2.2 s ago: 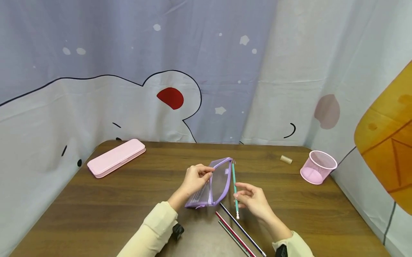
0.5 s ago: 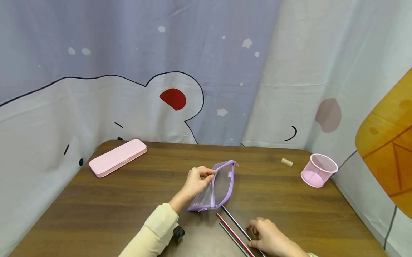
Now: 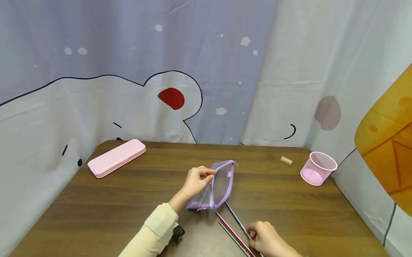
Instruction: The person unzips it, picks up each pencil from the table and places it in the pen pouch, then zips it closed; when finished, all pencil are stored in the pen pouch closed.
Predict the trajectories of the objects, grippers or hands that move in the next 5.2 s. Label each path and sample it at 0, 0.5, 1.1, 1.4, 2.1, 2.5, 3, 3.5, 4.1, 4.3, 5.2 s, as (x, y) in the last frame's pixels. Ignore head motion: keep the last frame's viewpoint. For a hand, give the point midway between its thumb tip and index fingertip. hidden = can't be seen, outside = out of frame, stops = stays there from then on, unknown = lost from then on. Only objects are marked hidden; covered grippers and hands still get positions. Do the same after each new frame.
blue pencil: (244, 229) (247, 225) (253, 197) (251, 187) (230, 189) (225, 190) hidden hidden hidden hidden hidden
red pencil: (236, 235) (236, 235) (236, 235) (236, 235) (236, 235) (236, 235) (236, 235) (236, 235) (238, 234) (242, 232) (251, 197)
right hand: (247, 237) (246, 228) (248, 198) (246, 189) (226, 188) (221, 186) (225, 192) (241, 246) (242, 243) (242, 238) (247, 195)

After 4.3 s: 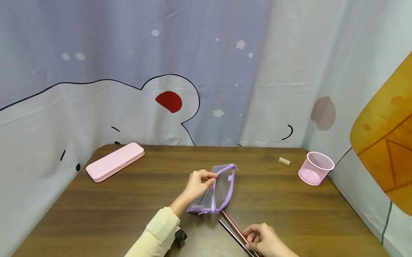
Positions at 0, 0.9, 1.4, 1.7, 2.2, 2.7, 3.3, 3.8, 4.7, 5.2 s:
red pencil: (240, 233) (249, 198) (234, 197) (228, 193) (224, 191) (222, 190) (223, 185) (218, 182) stops
black pencil: (236, 238) (236, 238) (236, 238) (236, 238) (236, 238) (236, 238) (237, 238) (242, 237) (252, 204) (244, 196)
right hand: (241, 239) (245, 196) (230, 194) (225, 188) (220, 188) (231, 205) (244, 248) (248, 244) (248, 206) (240, 196)

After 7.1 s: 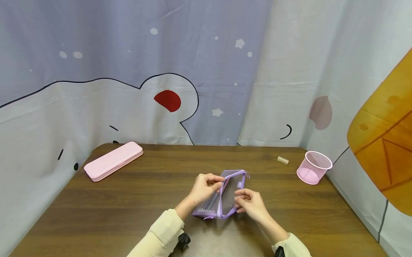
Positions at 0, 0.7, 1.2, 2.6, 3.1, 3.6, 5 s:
purple mesh pen pouch: (222, 196) (225, 201) (224, 204) (218, 190) (216, 189) (212, 190) (203, 192)
left hand: (221, 181) (219, 183) (219, 186) (194, 185) (187, 183) (223, 186) (231, 196)
right hand: (232, 195) (250, 193) (249, 191) (246, 187) (241, 189) (232, 194) (229, 197)

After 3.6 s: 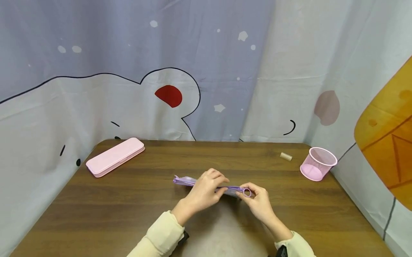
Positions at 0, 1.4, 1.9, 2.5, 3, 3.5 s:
purple mesh pen pouch: (214, 188) (204, 189) (204, 192) (214, 192) (219, 188) (219, 188)
left hand: (225, 184) (233, 194) (231, 194) (210, 192) (184, 187) (184, 199)
right hand: (234, 191) (231, 194) (230, 195) (237, 193) (248, 190) (246, 195)

